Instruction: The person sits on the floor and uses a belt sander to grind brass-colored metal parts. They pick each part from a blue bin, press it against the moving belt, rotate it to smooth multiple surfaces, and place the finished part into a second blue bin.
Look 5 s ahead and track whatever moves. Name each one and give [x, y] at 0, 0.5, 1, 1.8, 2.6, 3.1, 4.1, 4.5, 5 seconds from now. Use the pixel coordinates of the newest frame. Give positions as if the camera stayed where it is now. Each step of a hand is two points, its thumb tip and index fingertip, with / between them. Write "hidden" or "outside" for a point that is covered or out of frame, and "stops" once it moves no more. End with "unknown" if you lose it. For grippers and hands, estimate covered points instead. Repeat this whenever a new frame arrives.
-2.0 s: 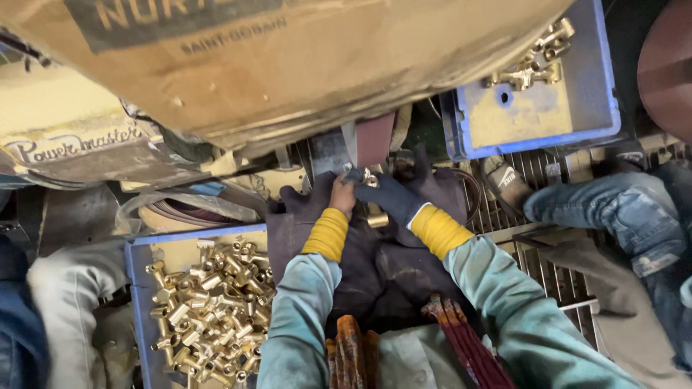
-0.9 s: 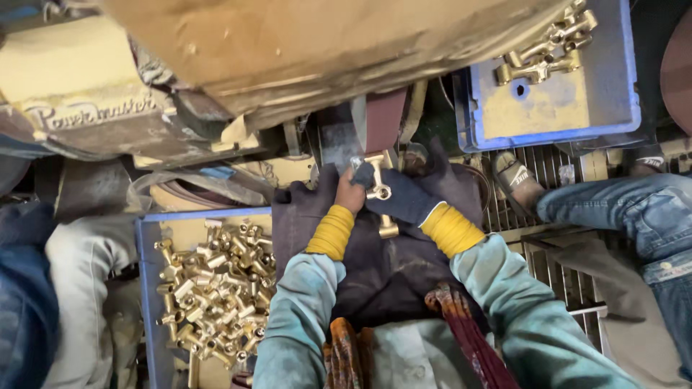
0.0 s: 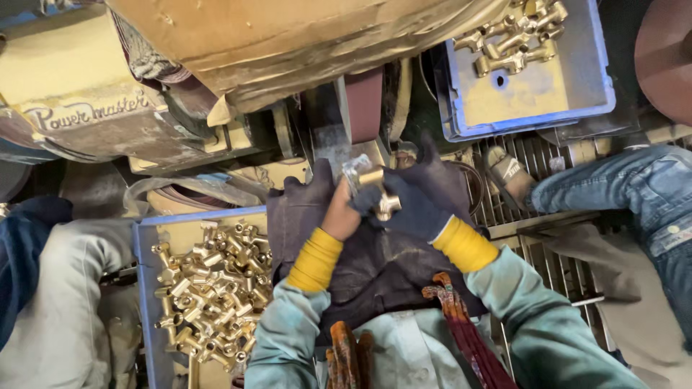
brass cross-shaped pipe fitting: [384, 203] [376, 177] [376, 174] [378, 171] [403, 194] [388, 199] [372, 185] [377, 182] [377, 169]
left hand: [372, 193]/[368, 170] [357, 168]/[362, 156] [362, 161]/[362, 154] [362, 165]/[365, 161] [380, 222]/[367, 200] [374, 191]/[373, 166] [359, 170]/[361, 162] [367, 159]/[370, 157] [360, 170]/[360, 164]
right hand: [376, 219]/[375, 183] [362, 184]/[356, 164] [363, 176]/[360, 159] [366, 170]/[358, 159] [396, 215]/[404, 178] [371, 212]/[370, 178] [360, 199]/[367, 174] [363, 195]/[367, 165] [364, 166]/[356, 168]

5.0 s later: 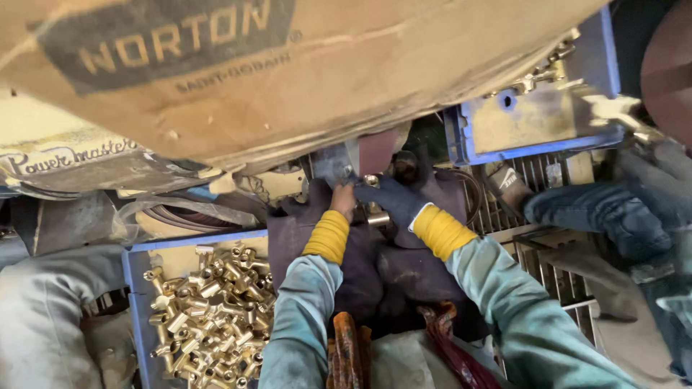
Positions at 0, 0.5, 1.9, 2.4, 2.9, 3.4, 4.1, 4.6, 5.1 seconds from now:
brass cross-shaped pipe fitting: [373, 186] [372, 212] [389, 284] [370, 214] [370, 188] [376, 211] [373, 199] [407, 292] [432, 246]
left hand: [353, 181]/[353, 174] [360, 191]/[357, 181] [379, 259]/[376, 239] [350, 193]/[355, 181] [353, 178]/[354, 170] [360, 191]/[360, 179] [358, 180]/[360, 174] [369, 263]/[375, 232] [379, 259]/[377, 225]
right hand: [362, 192]/[352, 191] [358, 226]/[368, 199] [399, 317]/[398, 250] [358, 234]/[351, 198] [359, 193]/[353, 188] [363, 226]/[366, 195] [364, 213]/[356, 188] [403, 304]/[388, 269] [428, 274]/[424, 244]

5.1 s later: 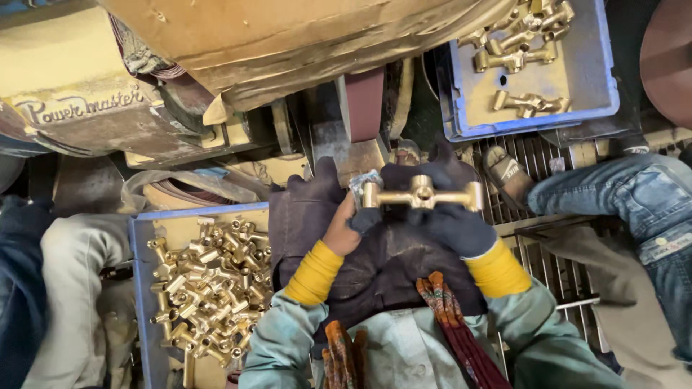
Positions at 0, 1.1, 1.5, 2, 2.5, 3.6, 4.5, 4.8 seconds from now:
brass cross-shaped pipe fitting: [422, 194] [401, 129] [401, 138] [422, 183] [426, 181] [402, 129] [415, 204] [420, 227]
left hand: [374, 213]/[373, 183] [374, 152]/[377, 154] [372, 151]/[375, 153] [373, 206]/[369, 174] [387, 209]/[376, 178] [375, 151]/[376, 152] [383, 230]/[378, 200] [380, 212]/[386, 190]
right hand: [416, 215]/[411, 184] [405, 126]/[397, 127] [384, 152]/[393, 141] [408, 196]/[428, 142] [401, 186]/[408, 162] [405, 126]/[397, 128] [431, 194]/[420, 182] [426, 210]/[414, 189]

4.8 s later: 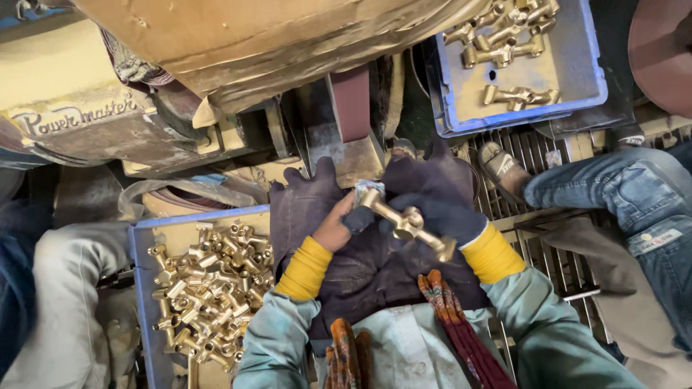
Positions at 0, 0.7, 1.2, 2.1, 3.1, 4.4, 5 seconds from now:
brass cross-shaped pipe fitting: [408, 225] [391, 119] [391, 124] [413, 190] [391, 117] [409, 176] [256, 233]
left hand: [370, 212]/[376, 190] [368, 160]/[372, 153] [367, 148]/[370, 151] [368, 215]/[362, 188] [371, 150]/[374, 153] [365, 194]/[359, 165] [228, 245]/[240, 243]
right hand: [411, 208]/[399, 187] [387, 116]/[383, 111] [375, 147]/[368, 135] [404, 188]/[396, 171] [391, 115]/[387, 112] [395, 202]/[385, 188] [438, 124]/[438, 102]

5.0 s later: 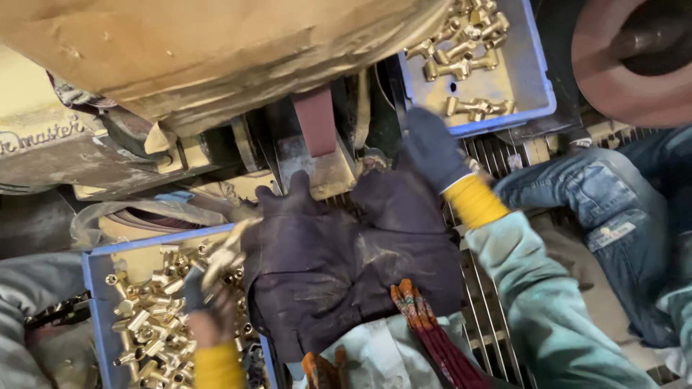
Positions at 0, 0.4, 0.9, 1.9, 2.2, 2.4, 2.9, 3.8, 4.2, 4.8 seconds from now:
brass cross-shaped pipe fitting: [461, 67] [456, 62] [486, 73] [363, 273] [351, 243] [347, 214] [341, 188] [339, 188] [343, 181] [338, 195]
left hand: [192, 276]/[205, 272] [168, 311]/[187, 302] [176, 294]/[206, 279] [363, 253]/[350, 226] [343, 227]/[333, 201] [333, 203]/[331, 181] [327, 175]/[332, 164] [330, 169]/[333, 165] [328, 181]/[327, 172] [322, 184]/[322, 168]
right hand: [403, 140]/[402, 119] [422, 82]/[435, 37] [485, 77]/[500, 43] [356, 299]/[359, 241] [339, 254]/[338, 231] [339, 235]/[336, 203] [326, 199]/[325, 179] [324, 200]/[313, 173] [328, 181]/[321, 177] [326, 209]/[335, 183]

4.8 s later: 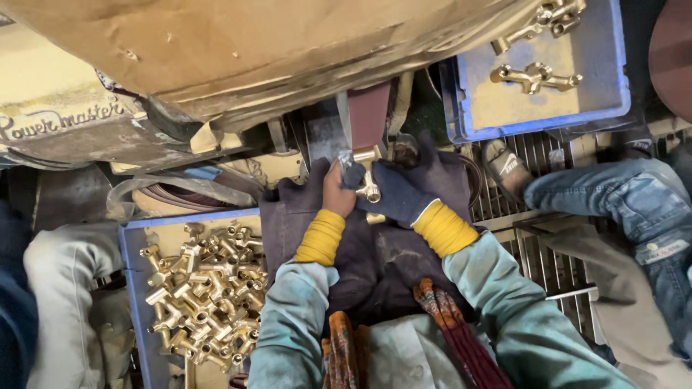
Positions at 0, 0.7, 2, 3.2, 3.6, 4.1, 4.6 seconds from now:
brass cross-shaped pipe fitting: [370, 189] [370, 174] [372, 197] [377, 193] [375, 176] [386, 212] [375, 234]
left hand: [354, 175]/[355, 159] [352, 159]/[351, 154] [354, 175]/[358, 165] [358, 181]/[364, 167] [358, 167]/[361, 159] [338, 194]/[344, 182] [366, 251]/[350, 228]
right hand: [357, 203]/[369, 176] [358, 182]/[351, 166] [360, 213]/[362, 176] [365, 207]/[366, 172] [363, 179]/[356, 170] [372, 233]/[379, 192] [394, 265]/[404, 224]

